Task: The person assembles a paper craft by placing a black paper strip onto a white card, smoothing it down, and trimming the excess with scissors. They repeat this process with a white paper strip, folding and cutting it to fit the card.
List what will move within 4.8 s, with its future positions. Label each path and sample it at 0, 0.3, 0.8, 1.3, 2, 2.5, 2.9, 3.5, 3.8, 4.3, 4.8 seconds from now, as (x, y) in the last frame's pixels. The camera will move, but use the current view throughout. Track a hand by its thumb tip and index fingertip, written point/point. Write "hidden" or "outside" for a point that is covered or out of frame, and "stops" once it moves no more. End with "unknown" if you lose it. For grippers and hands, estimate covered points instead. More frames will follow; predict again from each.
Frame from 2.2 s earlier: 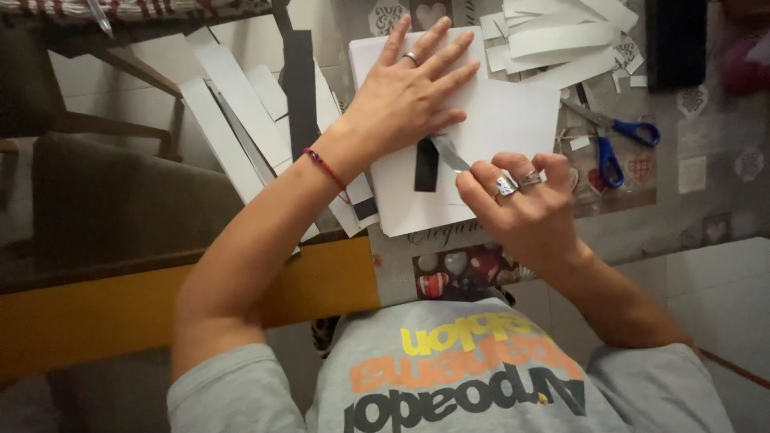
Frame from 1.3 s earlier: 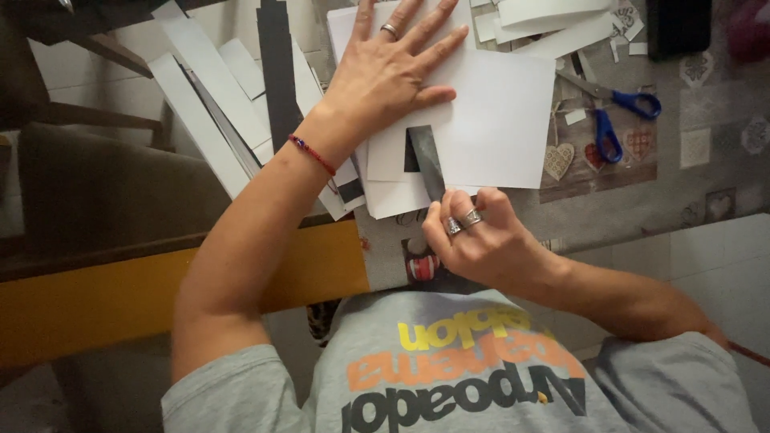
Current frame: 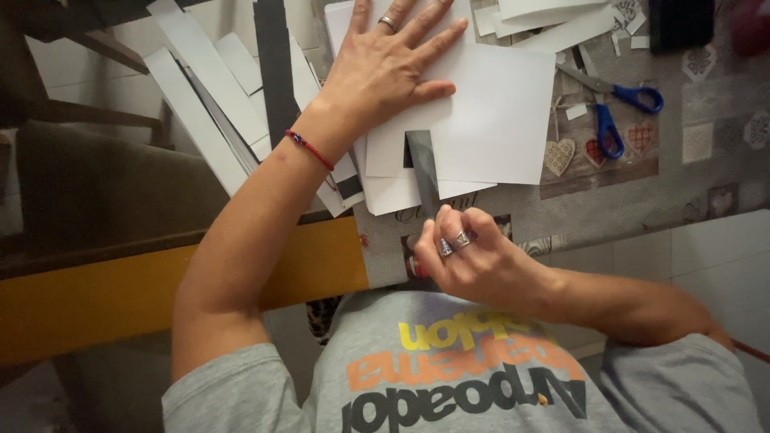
black paper strip: (422, 156) (422, 163) (421, 173) (426, 171) (432, 172) (427, 178) (426, 180) (426, 181) stops
left hand: (454, 86)/(465, 19) (454, 86)/(465, 18) (454, 86)/(465, 17) (453, 85)/(462, 19) (437, 128)/(456, 90) stops
right hand: (437, 228)/(437, 226) (437, 240)/(435, 235) (429, 250)/(433, 247) (443, 234)/(449, 235) (463, 219)/(460, 226) (447, 238)/(447, 243) (442, 244)/(442, 245) (442, 247)/(441, 247) (440, 247)/(441, 249) (443, 250)/(443, 253) (453, 245)/(451, 249)

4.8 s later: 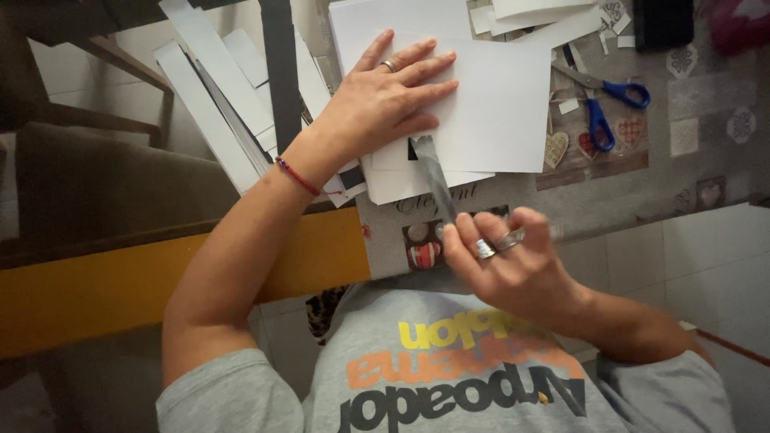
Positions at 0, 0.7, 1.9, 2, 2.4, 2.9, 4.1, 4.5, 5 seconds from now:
black paper strip: (432, 170) (436, 169) (426, 195) (428, 197) (433, 202) (434, 204) (452, 189) (449, 122) (435, 96)
left hand: (436, 121)/(454, 83) (442, 129)/(456, 82) (441, 128)/(457, 83) (439, 128)/(457, 81) (441, 130)/(456, 82) (439, 140)/(456, 81) (415, 122)/(429, 98) (419, 144)/(428, 93) (415, 157)/(409, 72)
right hand: (454, 229)/(452, 233) (462, 213)/(459, 219) (427, 261)/(433, 256) (435, 256)/(438, 258) (452, 264)/(448, 262) (456, 267)/(451, 267) (477, 232)/(475, 234) (493, 65)/(501, 97) (455, 24)/(457, 29)

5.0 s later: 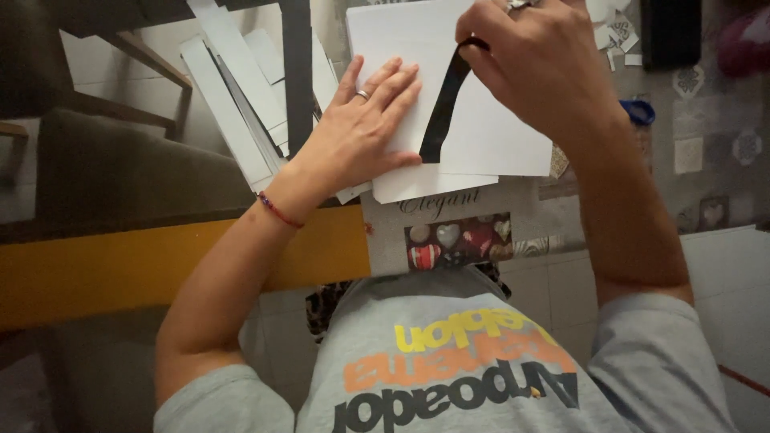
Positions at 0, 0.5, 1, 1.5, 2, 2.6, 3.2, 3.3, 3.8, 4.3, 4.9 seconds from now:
black paper strip: (445, 101) (434, 95) (429, 93) (427, 92) (423, 93) (423, 93) (420, 96) (420, 95) (420, 97) (420, 97) (413, 104)
left hand: (423, 160)/(421, 78) (419, 161)/(417, 70) (418, 154)/(422, 142) (398, 146)/(424, 149) (397, 149)/(424, 148) (404, 153)/(425, 150) (416, 162)/(431, 108) (416, 164)/(432, 104) (420, 164)/(434, 104) (419, 165)/(420, 74) (407, 141)/(418, 79)
right hand: (468, 34)/(469, 38) (439, 28)/(443, 21) (436, 23)/(436, 25) (425, 21)/(432, 23) (415, 22)/(425, 24) (413, 18)/(422, 24) (410, 27)/(417, 28) (408, 23)/(418, 27) (410, 29)/(417, 31) (424, 27)/(403, 23) (436, 41)/(425, 26)

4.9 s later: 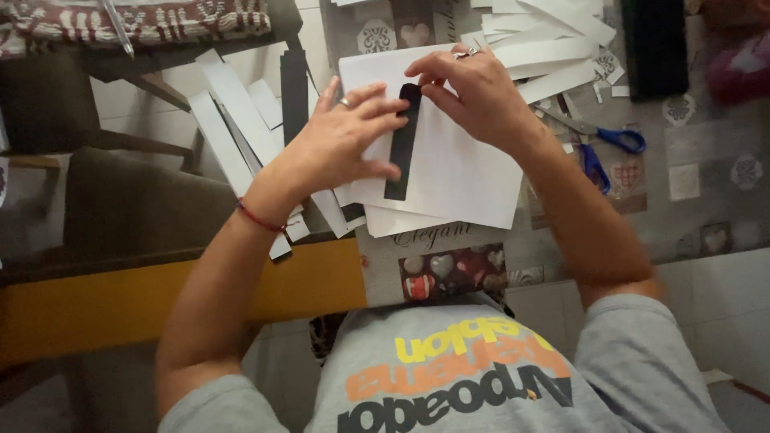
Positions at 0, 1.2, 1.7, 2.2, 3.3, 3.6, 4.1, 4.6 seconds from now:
blue-handled scissors: (582, 131) (600, 154) (634, 142) (503, 120) (458, 102) (458, 102) (463, 103) (464, 104)
left hand: (399, 177)/(408, 118) (412, 76)/(409, 77) (405, 73)/(406, 79) (408, 73)/(407, 79) (406, 67)/(404, 82) (405, 66)/(405, 81) (405, 65)/(405, 79) (408, 50)/(404, 64)
right hand: (423, 85)/(412, 73) (625, 190)/(634, 145) (643, 179)/(681, 152) (526, 164)/(532, 117) (486, 136)/(483, 98) stops

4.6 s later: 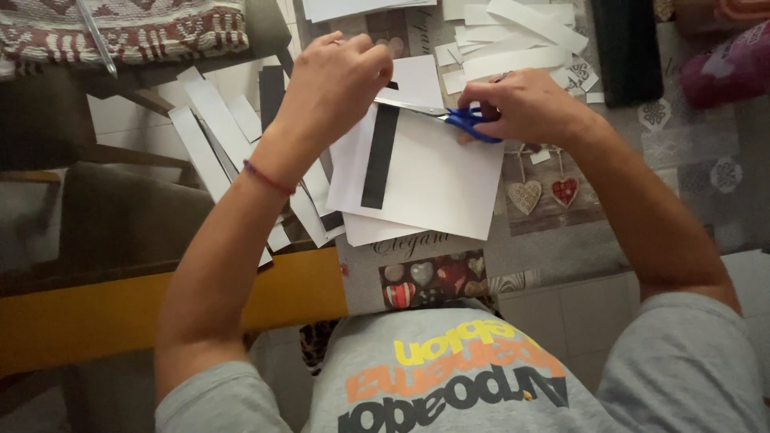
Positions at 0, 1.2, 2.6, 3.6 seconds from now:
blue-handled scissors: (438, 114) (593, 137) (580, 167) (580, 167)
small black paper offcut: (391, 85) (413, 132) (516, 98) (504, 95)
left hand: (381, 64)/(377, 78) (387, 116)/(384, 132) (352, 208)/(358, 188) (377, 243)/(366, 206)
right hand: (463, 141)/(462, 112) (593, 185)/(630, 153) (511, 92)/(531, 90) (384, 225)/(361, 165)

